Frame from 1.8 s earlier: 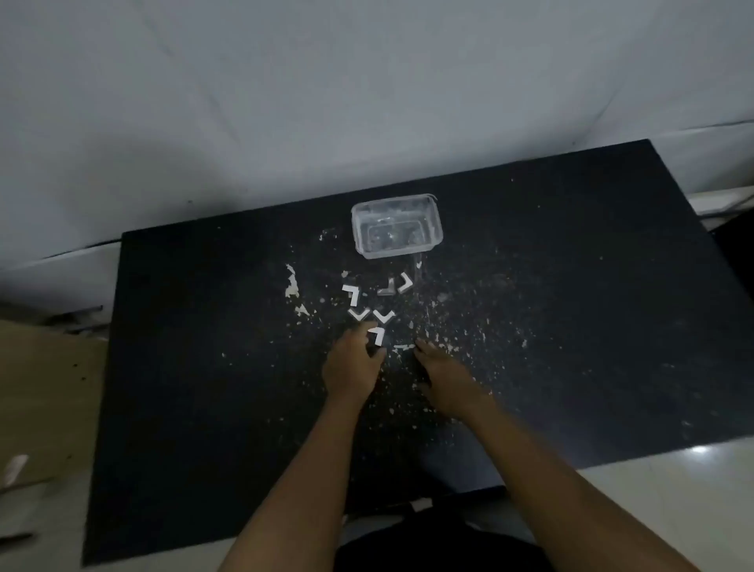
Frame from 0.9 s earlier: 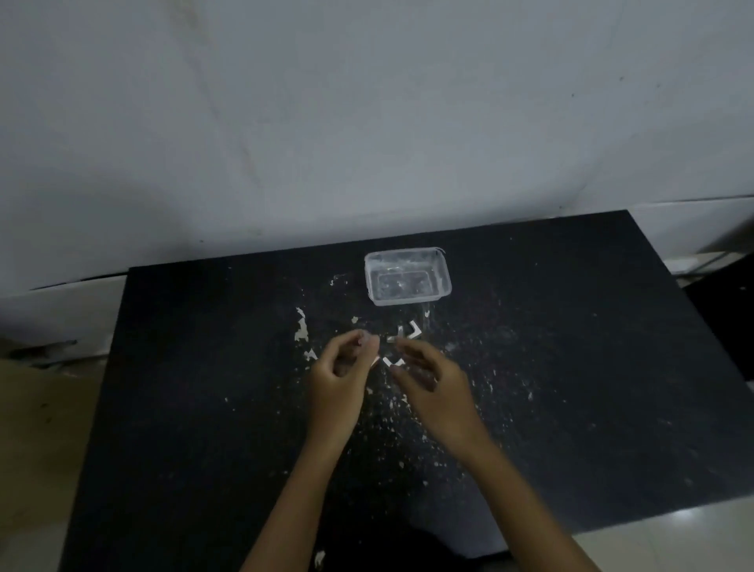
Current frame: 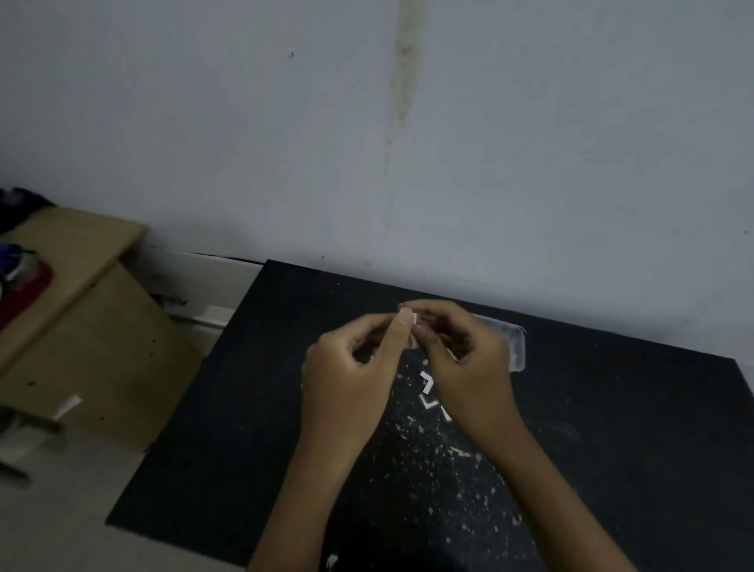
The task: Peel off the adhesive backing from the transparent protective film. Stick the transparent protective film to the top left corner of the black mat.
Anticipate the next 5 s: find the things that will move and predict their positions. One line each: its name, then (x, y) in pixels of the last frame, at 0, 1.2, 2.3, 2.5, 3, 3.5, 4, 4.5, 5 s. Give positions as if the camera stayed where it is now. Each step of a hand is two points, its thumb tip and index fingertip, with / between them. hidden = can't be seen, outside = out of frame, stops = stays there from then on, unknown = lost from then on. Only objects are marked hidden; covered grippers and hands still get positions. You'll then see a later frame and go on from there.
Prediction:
transparent corner protector: (410, 327) (382, 351) (400, 314) (400, 313) (404, 317) (413, 314) (424, 325) (480, 385) (478, 393)
white adhesive backing paper: hidden (378, 353) (388, 327) (386, 330) (387, 339) (388, 341) (373, 348) (418, 429) (408, 427)
left hand: (406, 315)/(414, 323) (355, 312)/(359, 310) (368, 320)/(360, 308) (382, 329)/(375, 319) (390, 336)/(386, 321) (385, 338)/(384, 324) (383, 354)/(362, 324) (419, 420)/(417, 425) (405, 405)/(395, 394)
right hand: (414, 327)/(405, 306) (396, 326)/(375, 311) (415, 306)/(399, 296) (407, 313)/(396, 298) (407, 318)/(401, 303) (426, 313)/(426, 300) (443, 315)/(437, 303) (500, 375)/(489, 372) (491, 387)/(483, 385)

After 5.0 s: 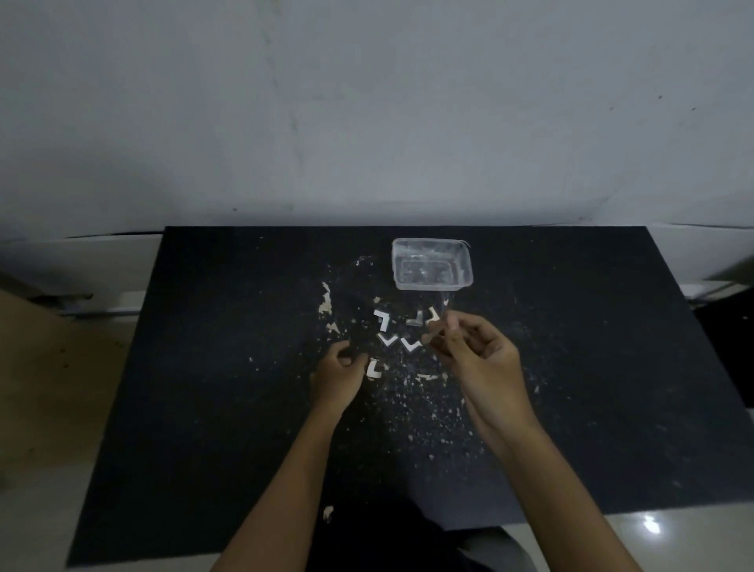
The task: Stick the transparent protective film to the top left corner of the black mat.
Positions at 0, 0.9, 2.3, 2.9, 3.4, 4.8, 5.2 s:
transparent corner protector: (436, 329) (333, 339) (132, 260) (163, 226) (171, 229) (173, 229) (166, 228)
left hand: (364, 351)/(352, 342) (340, 353)/(337, 338) (118, 250)/(129, 239) (155, 218)/(152, 215) (166, 221)/(166, 221) (168, 223)/(168, 223) (168, 220)/(142, 221)
right hand: (448, 321)/(439, 319) (350, 336)/(336, 325) (192, 252)/(191, 244) (195, 253)/(196, 244) stops

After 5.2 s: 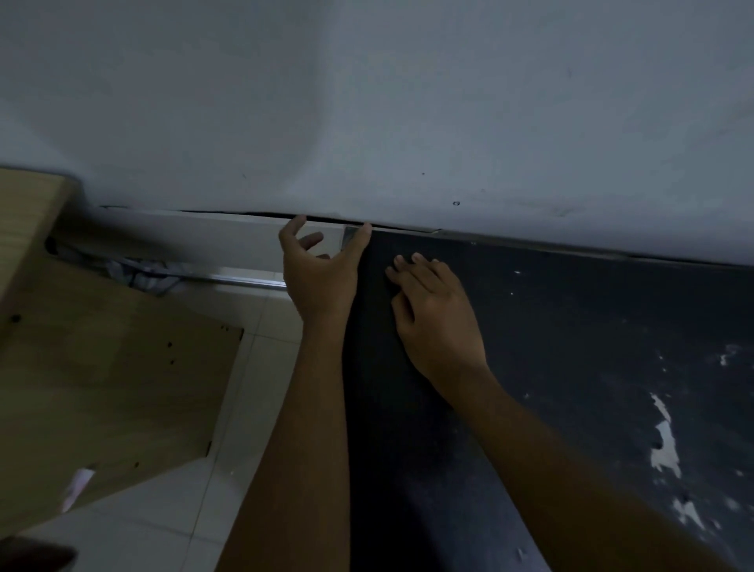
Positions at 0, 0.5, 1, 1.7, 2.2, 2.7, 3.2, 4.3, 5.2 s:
left hand: (361, 222)/(311, 215) (317, 220)/(326, 223) (340, 234)/(361, 221) (340, 241)/(368, 225) (340, 227)/(326, 209) (347, 213)/(331, 224) (346, 227)/(326, 231) (305, 265)/(295, 226) (337, 259)/(331, 253)
right hand: (403, 294)/(397, 271) (403, 295)/(397, 270) (403, 295)/(397, 272) (397, 251)/(392, 238) (357, 207)/(380, 218) (361, 213)/(380, 235) (365, 215)/(380, 238) (398, 232)/(381, 204) (384, 239)/(383, 221)

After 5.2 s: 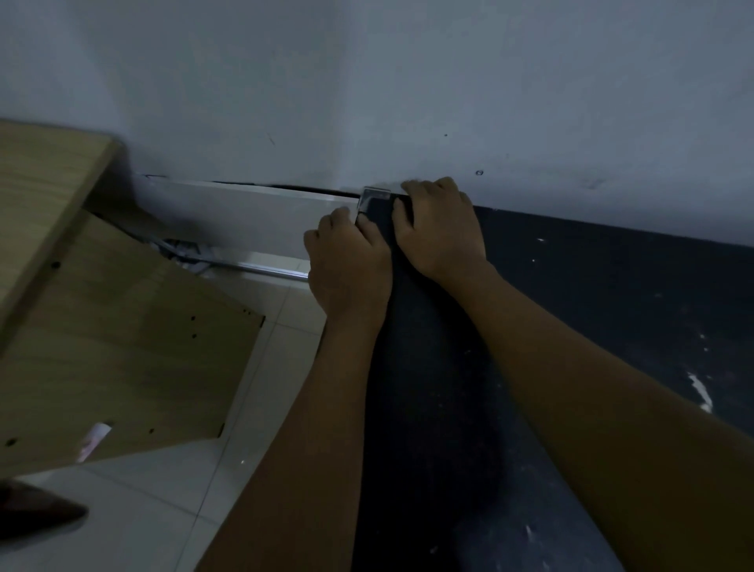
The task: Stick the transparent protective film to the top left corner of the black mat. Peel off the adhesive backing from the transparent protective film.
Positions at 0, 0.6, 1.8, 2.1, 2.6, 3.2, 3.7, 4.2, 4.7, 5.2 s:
left hand: (353, 216)/(348, 214) (375, 229)/(352, 192) (361, 191)/(364, 202) (361, 195)/(361, 201) (355, 202)/(355, 210) (359, 248)/(352, 227) (438, 389)/(428, 345) outside outside outside
right hand: (402, 200)/(403, 187) (413, 214)/(416, 196) (380, 173)/(392, 190) (386, 176)/(390, 186) (392, 178)/(395, 188) (422, 237)/(424, 215) (492, 437)/(486, 391) outside outside outside

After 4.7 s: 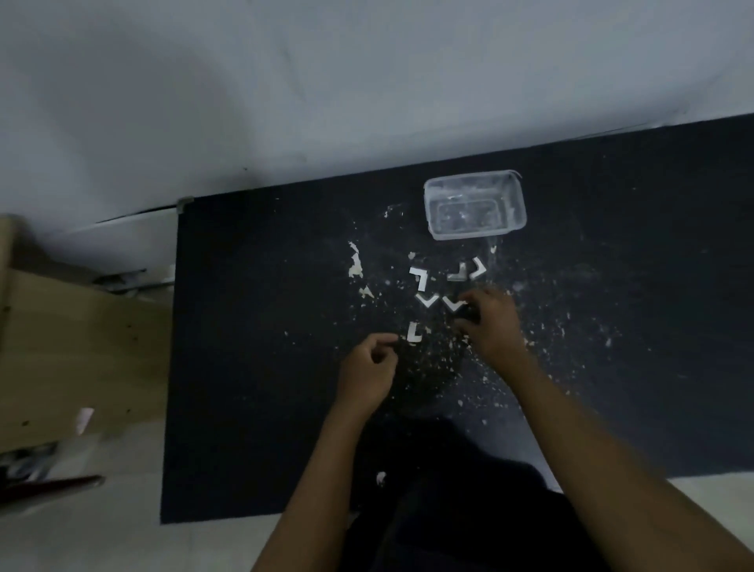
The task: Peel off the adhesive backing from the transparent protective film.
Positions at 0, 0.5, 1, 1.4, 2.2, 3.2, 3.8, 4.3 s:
transparent corner protector: (454, 305) (452, 303) (443, 309) (471, 300) (552, 316) (546, 322) (549, 312) (555, 306)
left hand: (389, 349)/(398, 335) (420, 366)/(420, 343) (433, 323)/(421, 306) (479, 307)/(460, 267) (544, 341)/(546, 302) (543, 301)/(540, 289) (550, 299)/(538, 293) (566, 303)/(549, 273)
right hand: (456, 328)/(460, 303) (459, 311)/(462, 301) (456, 317)/(457, 309) (485, 316)/(489, 292) (562, 340)/(573, 308) (577, 327)/(568, 289) (578, 317)/(561, 286) (585, 312)/(566, 274)

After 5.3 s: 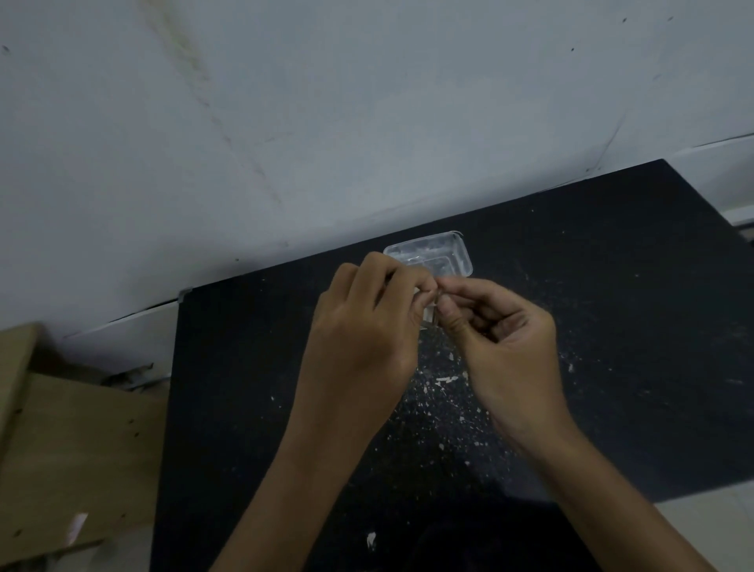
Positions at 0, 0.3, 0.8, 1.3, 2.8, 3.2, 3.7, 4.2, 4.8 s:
transparent corner protector: (430, 310) (427, 310) (429, 306) (433, 313) (438, 324) (436, 335) (449, 335) (462, 359) (439, 354)
white adhesive backing paper: hidden hidden (428, 304) (429, 314) (425, 329) (418, 338) (380, 346) (387, 374) (388, 371)
left hand: (419, 294)/(417, 286) (415, 299)/(420, 289) (417, 296)/(407, 271) (416, 303)/(425, 286) (417, 322)/(422, 317) (408, 335)/(411, 336) (374, 343)/(381, 342) (385, 368)/(383, 365) (368, 347)/(368, 340)
right hand: (438, 306)/(436, 284) (438, 307)/(431, 286) (445, 300)/(436, 281) (446, 309)/(439, 289) (454, 308)/(432, 298) (445, 320)/(421, 313) (458, 322)/(436, 317) (475, 351)/(462, 345) (456, 349)/(444, 358)

